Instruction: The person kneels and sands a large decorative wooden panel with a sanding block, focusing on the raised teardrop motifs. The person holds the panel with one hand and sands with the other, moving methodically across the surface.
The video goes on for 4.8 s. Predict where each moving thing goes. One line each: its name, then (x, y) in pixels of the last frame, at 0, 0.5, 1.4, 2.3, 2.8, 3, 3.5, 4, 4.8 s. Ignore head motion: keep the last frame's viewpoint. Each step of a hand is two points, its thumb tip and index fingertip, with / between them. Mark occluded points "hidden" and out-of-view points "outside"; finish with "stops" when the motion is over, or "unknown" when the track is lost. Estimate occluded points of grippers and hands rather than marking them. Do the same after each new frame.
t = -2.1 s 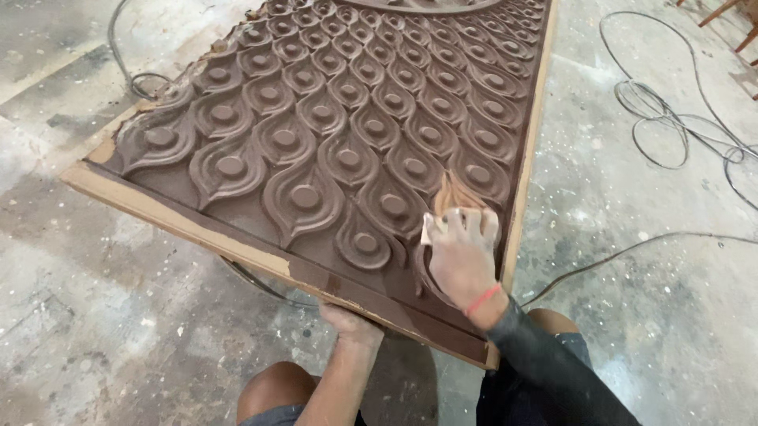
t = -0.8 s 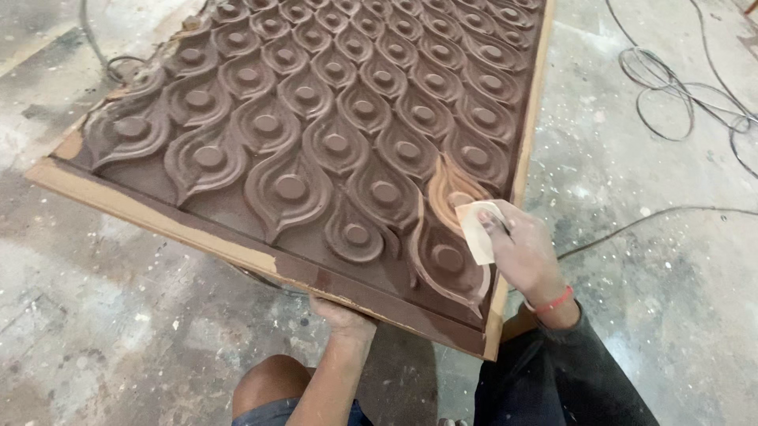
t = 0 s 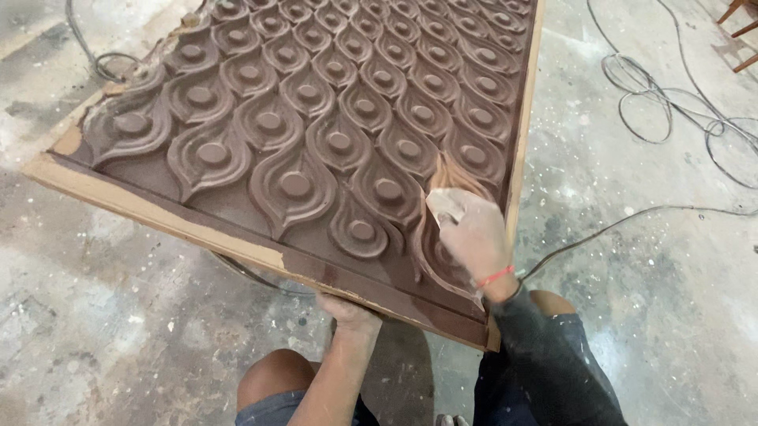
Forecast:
folded beige sandpaper: (443, 206) (448, 207) (453, 203) (425, 208) (439, 219) (431, 206) (423, 234) (431, 226) (415, 240)
right hand: (441, 212)/(435, 187) (447, 213)/(460, 193) (448, 211)/(448, 200) (432, 222)/(433, 206) (438, 218)/(434, 208) (436, 227)/(436, 214) (427, 238)/(433, 217) (430, 235)/(431, 216) (424, 268)/(427, 241)

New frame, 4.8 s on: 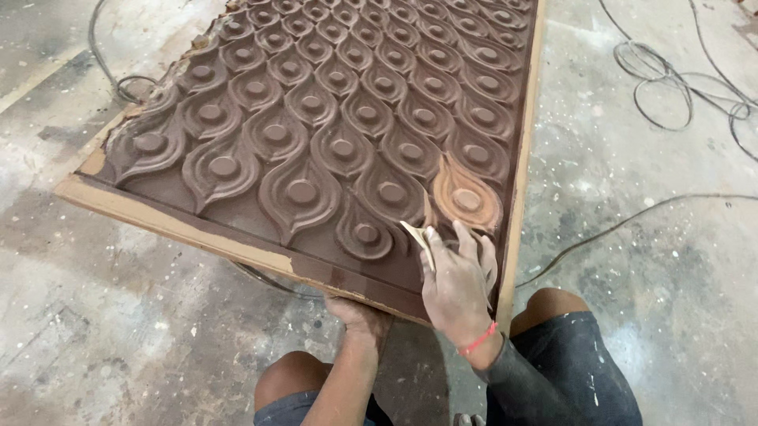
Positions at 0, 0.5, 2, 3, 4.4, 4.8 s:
folded beige sandpaper: (418, 240) (413, 251) (424, 260) (448, 251) (435, 245) (442, 239)
left hand: (321, 275)/(363, 252) (324, 274)/(361, 249) (320, 274)/(361, 255) (419, 266)/(406, 232) (423, 245)/(425, 240) (428, 245)/(435, 232)
right hand: (428, 268)/(430, 241) (423, 266)/(432, 232) (435, 277)/(430, 240) (453, 254)/(464, 216) (448, 243)/(438, 234) (449, 238)/(442, 237)

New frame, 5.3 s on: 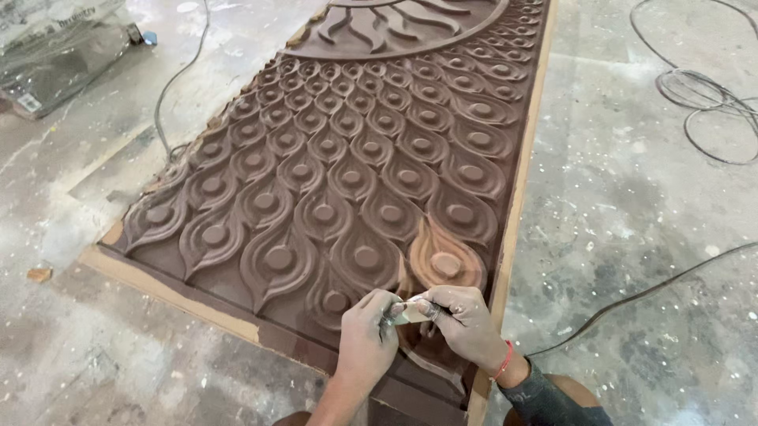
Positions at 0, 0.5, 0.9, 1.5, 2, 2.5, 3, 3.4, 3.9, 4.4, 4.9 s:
folded beige sandpaper: (411, 312) (419, 312) (420, 311) (426, 305) (408, 300) (453, 306) (410, 315) (407, 313) (409, 327) (432, 342) (413, 324)
left hand: (392, 314)/(399, 301) (397, 317)/(397, 307) (395, 315)/(398, 308) (393, 312)/(402, 296) (400, 310)/(394, 301) (408, 320)/(385, 312) (335, 319)/(324, 321) (321, 310)/(309, 324) (328, 313)/(316, 329) (291, 316)/(247, 321) (286, 329)/(295, 311)
right hand: (420, 303)/(412, 305) (416, 312)/(421, 315) (417, 317)/(418, 311) (418, 306)/(425, 305) (422, 298)/(424, 297) (457, 292)/(452, 283) (405, 316)/(408, 300) (397, 307)/(406, 300) (400, 321)/(413, 314) (414, 333)/(423, 326) (403, 324)/(417, 318)

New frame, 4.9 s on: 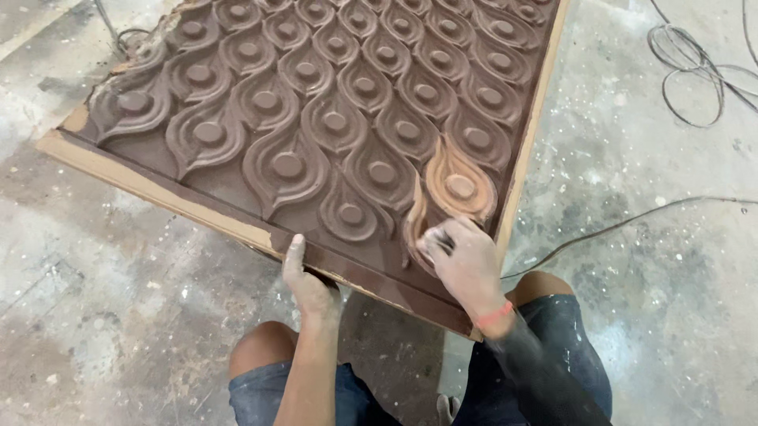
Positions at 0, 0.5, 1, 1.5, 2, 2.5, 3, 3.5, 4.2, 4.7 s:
folded beige sandpaper: (434, 244) (429, 229) (450, 257) (463, 259) (457, 262) (459, 264) (438, 250) (442, 255) (420, 231) (425, 249)
right hand: (424, 242)/(438, 239) (415, 228)/(430, 229) (440, 260)/(453, 255) (444, 264)/(452, 259) (448, 267)/(453, 261) (443, 267)/(452, 259) (428, 254)/(439, 249) (424, 251)/(436, 249) (409, 235)/(425, 231) (406, 234)/(427, 233)

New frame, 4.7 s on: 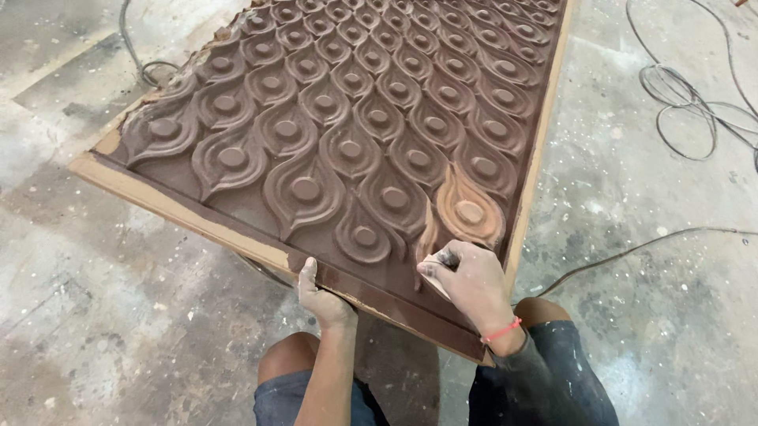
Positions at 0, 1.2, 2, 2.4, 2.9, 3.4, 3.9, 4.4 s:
folded beige sandpaper: (435, 272) (428, 240) (420, 236) (416, 246) (418, 256) (418, 234) (423, 241) (418, 225)
right hand: (416, 257)/(436, 256) (447, 248)/(423, 243) (434, 250)/(417, 240) (423, 250)/(409, 244) (429, 266)/(411, 263) (436, 263)/(412, 260) (433, 277)/(411, 275) (434, 268)/(413, 265)

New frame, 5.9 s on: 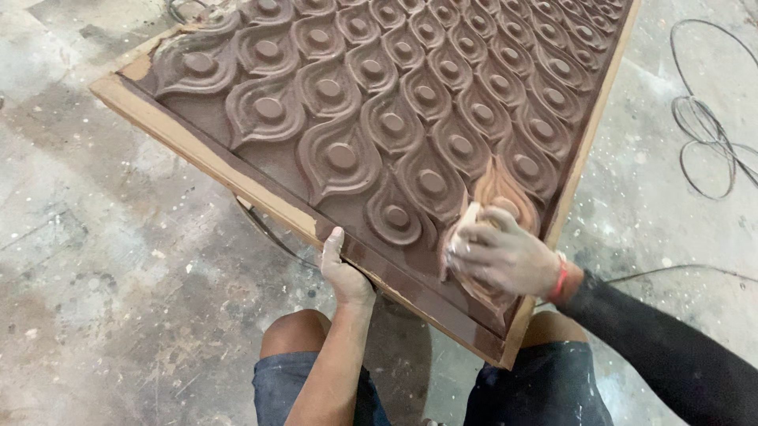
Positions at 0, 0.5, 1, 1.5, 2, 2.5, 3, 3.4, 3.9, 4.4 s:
folded beige sandpaper: (467, 224) (460, 223) (450, 241) (459, 221) (469, 225) (465, 234) (475, 237) (479, 234) (481, 232) (474, 239)
left hand: (335, 232)/(342, 216) (337, 232)/(345, 218) (335, 235)/(346, 223) (330, 238)/(338, 218) (333, 228)/(343, 219) (333, 234)/(338, 220) (333, 235)/(339, 220) (317, 228)/(330, 217) (312, 227)/(325, 214) (334, 230)/(333, 207)
right hand: (467, 268)/(446, 263) (475, 239)/(455, 221) (467, 247)/(451, 235) (465, 238)/(456, 227) (474, 241)/(466, 231) (472, 241)/(463, 232) (474, 245)/(472, 241) (474, 238)/(472, 230) (473, 236)/(474, 229) (476, 247)/(474, 240)

